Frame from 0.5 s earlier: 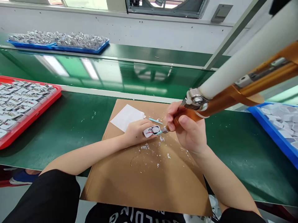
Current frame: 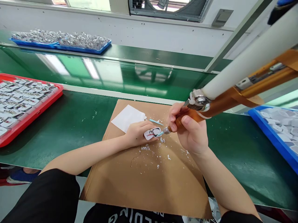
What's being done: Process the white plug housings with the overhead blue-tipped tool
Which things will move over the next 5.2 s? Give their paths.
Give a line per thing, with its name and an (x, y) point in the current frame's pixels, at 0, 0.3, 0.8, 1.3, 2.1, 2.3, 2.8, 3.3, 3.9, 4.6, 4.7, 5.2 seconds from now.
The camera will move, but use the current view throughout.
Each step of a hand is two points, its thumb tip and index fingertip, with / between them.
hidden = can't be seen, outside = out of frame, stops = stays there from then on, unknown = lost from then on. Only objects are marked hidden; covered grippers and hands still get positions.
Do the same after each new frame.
orange dispenser tool with blue tip: (219, 104) (220, 105) (220, 106) (221, 105) (219, 106) (220, 104) (220, 103) (220, 102) (221, 103) (216, 100) (216, 98) (217, 97)
white plug housing: (153, 133) (154, 134) (155, 135) (155, 135) (156, 135) (155, 135) (154, 134) (157, 134) (157, 134) (155, 126) (154, 119) (144, 77)
left hand: (159, 139)/(157, 130) (160, 140)/(158, 130) (160, 140)/(158, 131) (160, 139)/(157, 130) (159, 139)/(157, 130) (157, 137)/(157, 129) (152, 135)/(158, 129) (153, 136)/(157, 130) (152, 136)/(158, 130) (150, 132)/(156, 125) (150, 127)/(154, 121) (143, 87)/(141, 85)
right hand: (182, 116)/(172, 111) (181, 117)/(172, 114) (180, 117)/(179, 123) (180, 117)/(177, 121) (179, 116)/(174, 118) (181, 116)/(174, 117) (182, 114)/(177, 118) (182, 114)/(180, 121) (181, 114)/(174, 115) (182, 111)/(174, 111) (182, 110)/(174, 111) (189, 103)/(181, 108)

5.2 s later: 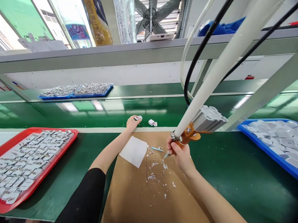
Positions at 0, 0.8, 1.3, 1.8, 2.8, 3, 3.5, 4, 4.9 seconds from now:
orange dispenser tool with blue tip: (188, 134) (185, 139) (186, 139) (184, 143) (183, 157) (183, 151) (172, 136) (165, 146) (162, 150)
white plug housing: (138, 118) (52, 125) stops
white plug housing: (153, 123) (142, 124) (119, 147) (123, 152) (123, 152) (123, 152) (126, 150) (137, 162) (136, 166)
white wiping cloth: (134, 151) (134, 151) (134, 151) (134, 149) (151, 178) (150, 177) (137, 161) stops
left hand: (140, 120)/(138, 118) (142, 126)/(143, 123) (119, 143)/(118, 139) (131, 156)/(134, 154) (152, 175)/(150, 179) (149, 169)/(146, 169) (133, 152)/(134, 145) (147, 165)/(149, 157) (147, 169)/(149, 165)
right hand: (171, 141)/(168, 142) (168, 145)/(165, 147) (169, 143)/(167, 144) (166, 148)/(162, 148) (162, 163)/(159, 162) (163, 155)/(160, 156) (154, 140)/(153, 142) (150, 153)/(147, 155) (151, 154)/(151, 158)

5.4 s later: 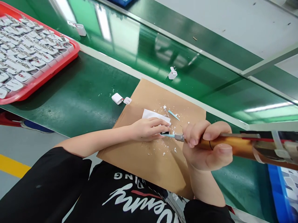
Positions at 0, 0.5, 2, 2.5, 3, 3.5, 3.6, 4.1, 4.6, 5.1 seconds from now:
orange dispenser tool with blue tip: (275, 152) (275, 152) (276, 146) (286, 144) (277, 145) (276, 144) (275, 144) (275, 146) (279, 158) (290, 161)
white plug housing: (164, 132) (166, 133) hidden (170, 88) (156, 32) stops
white plug housing: (173, 73) (173, 73) (173, 73) (173, 73) (173, 73) (173, 73) (130, 25) hidden (159, 106) (157, 127)
left hand: (162, 133)/(169, 131) (165, 135)/(169, 131) (162, 130)/(173, 124) (156, 95)/(162, 85) (136, 52)/(137, 46) (119, 58)/(120, 47) (122, 58)/(124, 44) (123, 44)/(122, 39) (162, 111)/(164, 99) (161, 134)/(164, 128)
right hand: (222, 140)/(206, 141) (225, 142)/(209, 143) (224, 134)/(208, 136) (224, 132)/(209, 130) (225, 129)/(209, 129) (220, 130)/(209, 130) (221, 130)/(209, 129) (226, 138)/(206, 136) (223, 147)/(204, 141) (222, 142)/(204, 139)

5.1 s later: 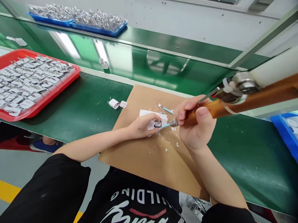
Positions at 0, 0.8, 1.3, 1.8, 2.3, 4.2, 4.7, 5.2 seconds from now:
orange dispenser tool with blue tip: (251, 99) (207, 112) (203, 113) (205, 112) (208, 112) (212, 82) (229, 75) (237, 73)
white plug housing: (155, 125) (153, 126) (152, 125) (151, 125) (152, 126) hidden (130, 71) (130, 71)
left hand: (159, 129)/(161, 122) (161, 131)/(167, 122) (160, 130)/(168, 121) (159, 131)/(164, 118) (160, 133)/(166, 118) unknown
right hand: (199, 104)/(188, 110) (195, 103)/(191, 114) (202, 100)/(188, 109) (200, 102)/(187, 108) (198, 103)/(193, 114) (187, 104)/(187, 109) (199, 101)/(203, 103) (195, 99)/(197, 103)

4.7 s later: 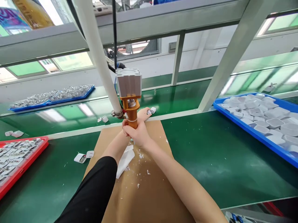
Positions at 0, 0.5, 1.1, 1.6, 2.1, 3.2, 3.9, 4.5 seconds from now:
orange dispenser tool with blue tip: (131, 107) (131, 106) (128, 115) (124, 118) (112, 130) stops
right hand: (124, 128)/(126, 129) (119, 129)/(121, 131) (111, 134)/(113, 137) (109, 135)/(111, 138) (99, 139)/(106, 144) (100, 138)/(106, 143) (97, 137)/(112, 142) (98, 137)/(110, 141)

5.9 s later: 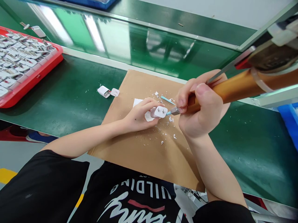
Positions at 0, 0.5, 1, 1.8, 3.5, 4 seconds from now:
orange dispenser tool with blue tip: (270, 77) (270, 77) (272, 77) (273, 77) (247, 36) (235, 43)
white plug housing: hidden hidden hidden hidden (285, 74) (274, 70)
right hand: (201, 72)/(198, 93) (199, 74)/(198, 95) (200, 74)/(199, 94) (198, 77)/(201, 94) (191, 83)/(188, 93) (194, 83)/(201, 93)

